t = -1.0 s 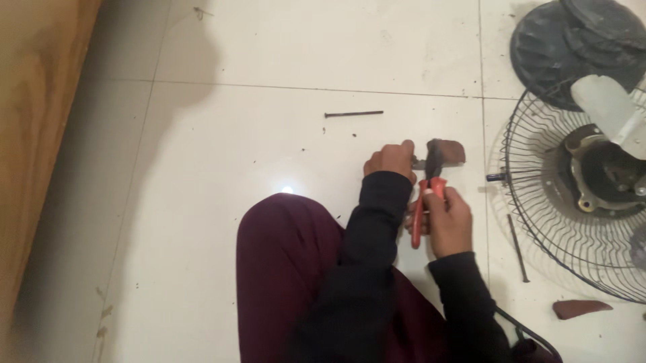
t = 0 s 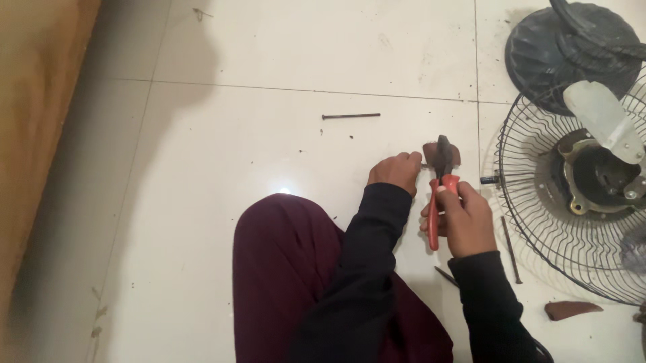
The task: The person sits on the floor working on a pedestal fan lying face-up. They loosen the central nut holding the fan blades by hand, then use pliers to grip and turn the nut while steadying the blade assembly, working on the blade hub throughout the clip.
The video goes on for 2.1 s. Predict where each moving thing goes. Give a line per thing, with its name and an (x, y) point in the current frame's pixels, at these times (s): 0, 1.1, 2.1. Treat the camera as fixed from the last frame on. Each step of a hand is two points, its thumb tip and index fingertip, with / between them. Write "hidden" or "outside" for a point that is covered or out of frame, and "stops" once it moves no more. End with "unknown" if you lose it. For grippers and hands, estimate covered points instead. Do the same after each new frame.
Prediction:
red-handled pliers: (443, 182) (447, 181) outside
small gray metal piece: (425, 166) (434, 163) (437, 172)
left hand: (409, 170)/(413, 165) (420, 162)/(419, 151) (553, 194)/(553, 166)
right hand: (444, 188)/(433, 190) (447, 187)/(437, 188) outside/(622, 256)

